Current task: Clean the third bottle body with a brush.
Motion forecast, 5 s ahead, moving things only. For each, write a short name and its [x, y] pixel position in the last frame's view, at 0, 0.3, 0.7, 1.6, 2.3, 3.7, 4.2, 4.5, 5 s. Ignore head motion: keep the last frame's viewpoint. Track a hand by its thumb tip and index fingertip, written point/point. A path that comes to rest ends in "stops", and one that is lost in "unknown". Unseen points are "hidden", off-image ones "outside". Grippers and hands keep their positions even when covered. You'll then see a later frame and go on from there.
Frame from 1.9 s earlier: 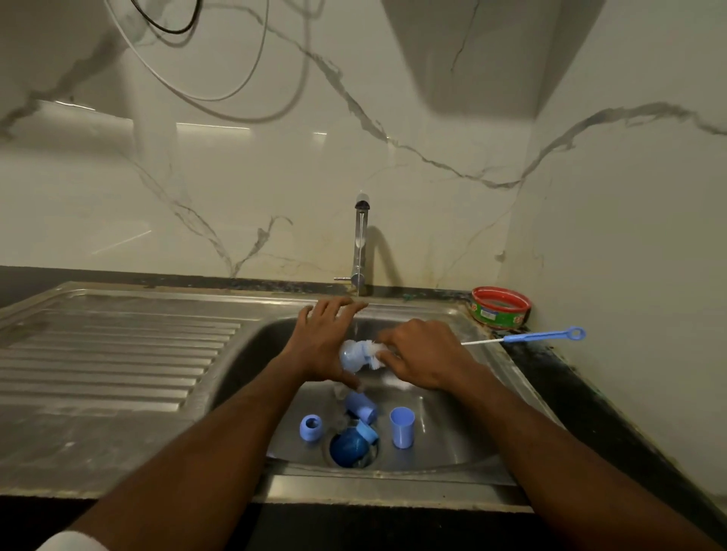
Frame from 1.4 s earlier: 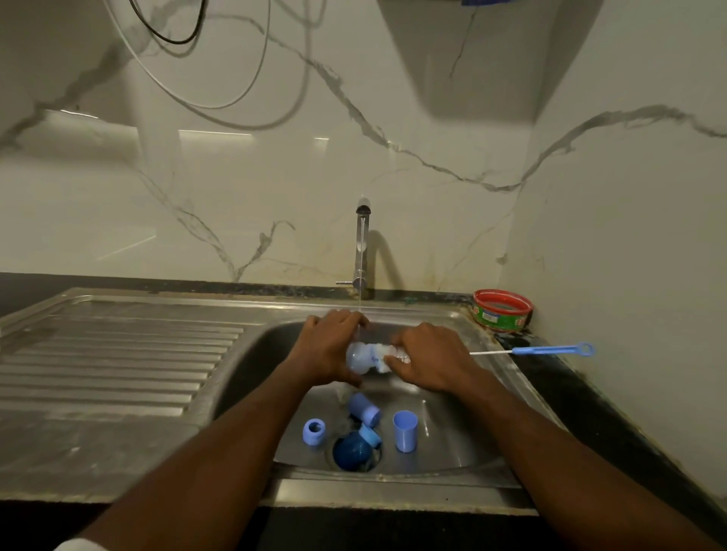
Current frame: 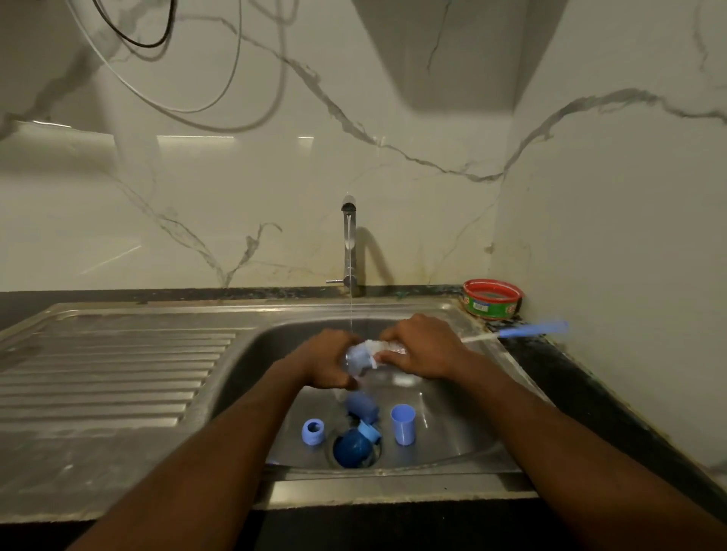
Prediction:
clear plastic baby bottle body: [357, 360] [366, 355] [367, 342] [362, 346] [366, 375] [305, 363] [358, 323] [357, 336] [351, 331]
blue and white bottle brush: [463, 340] [469, 316] [482, 361] [397, 368] [456, 316] [494, 330] [487, 348] [487, 352] [482, 357]
left hand: [360, 384]/[365, 358] [374, 377]/[371, 354] [368, 359]/[367, 331] [365, 355]/[371, 331] [368, 404]/[368, 396] [326, 374]/[329, 354] [371, 338]/[350, 313] [364, 342]/[346, 322] [359, 337]/[343, 314]
right hand: [378, 351]/[383, 346] [385, 342]/[390, 335] [384, 341]/[393, 343] [398, 366]/[413, 386] [380, 358]/[385, 348] [415, 336]/[423, 330] [406, 348]/[414, 335] [402, 351]/[409, 337] [395, 363]/[406, 353]

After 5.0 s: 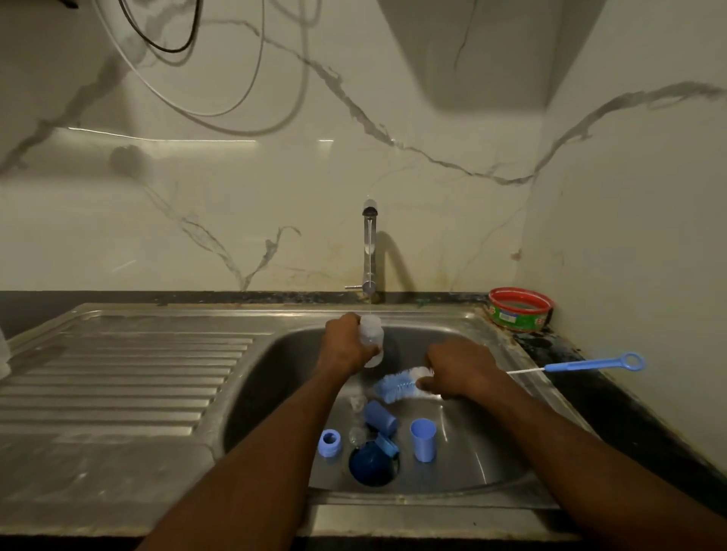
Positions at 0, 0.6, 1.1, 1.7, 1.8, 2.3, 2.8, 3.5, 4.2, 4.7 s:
clear plastic baby bottle body: [370, 340] [374, 341] [372, 342] [366, 305] [375, 330] [372, 336] [369, 306] [385, 329] [371, 334] [370, 337]
blue and white bottle brush: [511, 373] [517, 383] [518, 385] stops
left hand: [378, 346]/[362, 321] [383, 348]/[365, 321] [381, 350]/[363, 321] [379, 318]/[345, 287] [385, 333]/[350, 297] [384, 336]/[347, 302] [380, 327]/[341, 290] [372, 330]/[395, 308] [379, 340]/[361, 320] [378, 341]/[360, 322]
right hand: [417, 376]/[428, 365] [418, 390]/[433, 388] [419, 391]/[436, 392] [419, 391]/[432, 389] [418, 393]/[434, 393] stops

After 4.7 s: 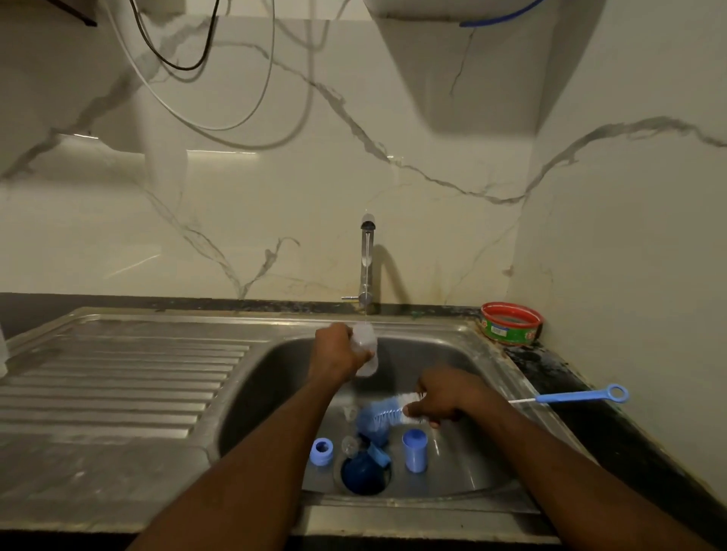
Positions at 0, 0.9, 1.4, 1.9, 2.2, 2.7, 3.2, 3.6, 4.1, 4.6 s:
clear plastic baby bottle body: [365, 348] [363, 341] [359, 351] [364, 342] [366, 343] [378, 349] [382, 357] [352, 350] [337, 304] [345, 340]
blue and white bottle brush: [505, 402] [506, 404] [506, 405] [506, 404] [505, 404] [506, 404] [506, 404] [507, 395] [501, 386] [504, 397]
left hand: [372, 351]/[355, 333] [370, 341]/[351, 322] [366, 347]/[346, 329] [371, 350]/[355, 332] [370, 350]/[354, 332] [367, 361]/[390, 329] [369, 359]/[393, 338] [353, 368]/[348, 319] [342, 328]/[348, 298] [351, 362]/[341, 325]
right hand: [408, 406]/[421, 407] [409, 408]/[421, 406] [407, 409]/[422, 411] [408, 409]/[421, 410] [408, 408]/[420, 407] [406, 408]/[418, 405] [407, 408]/[419, 407] [413, 390]/[428, 392] [399, 338]/[410, 334] [402, 361]/[413, 355]

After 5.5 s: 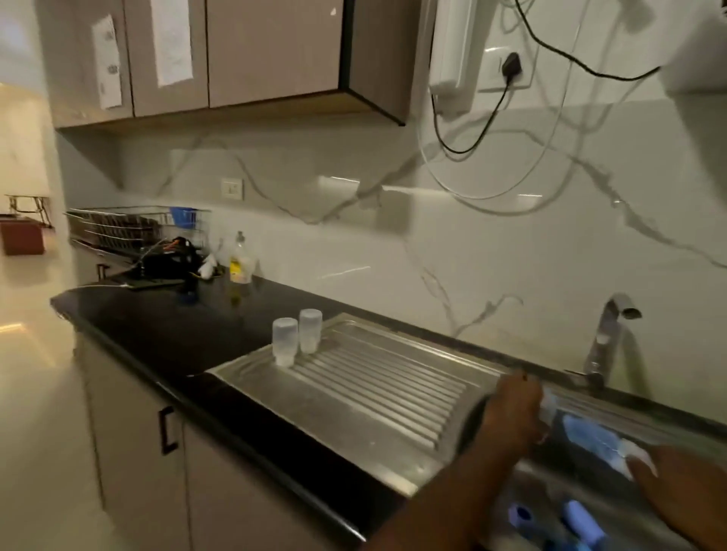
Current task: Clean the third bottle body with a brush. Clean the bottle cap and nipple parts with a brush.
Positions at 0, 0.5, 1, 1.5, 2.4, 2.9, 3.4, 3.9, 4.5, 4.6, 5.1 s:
clear plastic baby bottle body: [545, 409] [374, 319] [336, 317] [329, 325] stops
blue and white bottle brush: [630, 457] [426, 334] [441, 368] [447, 373] [450, 378] [494, 397] outside outside outside outside outside
left hand: [530, 416]/[521, 386] [379, 324]/[368, 298] [341, 318]/[331, 296] [335, 319]/[329, 298] [336, 329]/[327, 300] [377, 334]/[364, 313] [512, 424]/[508, 400] [560, 500]/[561, 488] [558, 515]/[566, 515] [562, 519]/[569, 518] [579, 545]/[592, 545]
right hand: [628, 449]/[646, 467] [423, 331]/[439, 340] [378, 327]/[390, 332] [386, 335]/[392, 335] [388, 340]/[395, 341] [428, 351]/[430, 351] [597, 433]/[615, 441] [656, 523]/[655, 517] [640, 512]/[653, 532] [640, 510]/[651, 528] [662, 509]/[670, 531]

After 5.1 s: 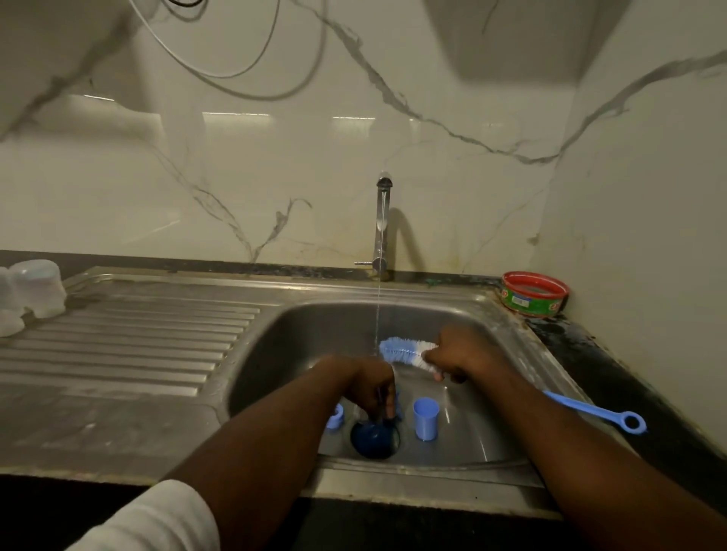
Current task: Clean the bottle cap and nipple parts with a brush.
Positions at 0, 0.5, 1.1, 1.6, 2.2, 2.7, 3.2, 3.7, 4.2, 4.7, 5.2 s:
blue and white bottle brush: [513, 384] [423, 315] [404, 299] [411, 296] [412, 295] [404, 300] [408, 302] [403, 304] [399, 303] [399, 299] [411, 309]
light blue bottle collar ring: [390, 415] [375, 308] [372, 292] [369, 276] [381, 289] [372, 288] [368, 287] [374, 299] [371, 294] [388, 314] [391, 312]
left hand: [376, 416]/[388, 409] [377, 318]/[366, 305] [381, 297]/[371, 289] [361, 281]/[340, 274] [383, 291]/[361, 278] [370, 293]/[345, 280] [370, 295]/[346, 278] [375, 302]/[351, 284] [375, 303]/[350, 286] [386, 312]/[366, 292] [391, 327]/[385, 301]
right hand: [430, 356]/[436, 371] [425, 321]/[435, 318] [411, 314]/[415, 293] [423, 310]/[427, 297] [421, 305]/[426, 290] [410, 311]/[416, 297] [415, 313]/[421, 301] [412, 316]/[417, 301] [404, 319]/[411, 297] [406, 320]/[415, 297] [417, 322]/[426, 308]

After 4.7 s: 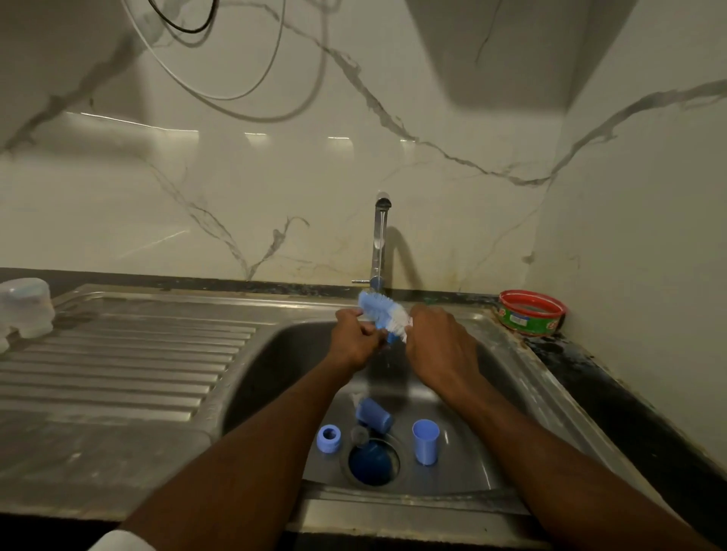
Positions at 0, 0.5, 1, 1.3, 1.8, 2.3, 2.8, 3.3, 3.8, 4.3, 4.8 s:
blue and white bottle brush: [398, 319] [410, 329] [497, 378] [507, 377] [515, 367] [516, 370] [516, 372] [516, 374] [512, 375] [510, 382] [485, 378]
light blue bottle collar ring: [390, 336] [392, 335] [404, 354] [403, 344] [414, 422] stops
clear silicone bottle nipple: [359, 435] [359, 435] [359, 435] [359, 435] [359, 435] [364, 406] [369, 378] [373, 351] [376, 335] [374, 327] [386, 323]
left hand: [384, 332]/[364, 311] [390, 347]/[382, 321] [395, 351]/[403, 327] [398, 347]/[401, 320] [380, 370]/[384, 358] [348, 439]/[355, 433] [387, 417]/[373, 391] [378, 350]/[364, 354] [383, 339]/[377, 339] [374, 327]/[372, 333] [389, 321]/[388, 326]
right hand: [405, 340]/[414, 317] [416, 343]/[425, 327] [416, 345]/[427, 337] [414, 341]/[426, 336] [438, 349]/[443, 341] [431, 353]/[445, 346] [433, 355]/[444, 346] [437, 348]/[444, 342] [434, 336]/[437, 326] [436, 333]/[437, 324] [420, 325]/[424, 318]

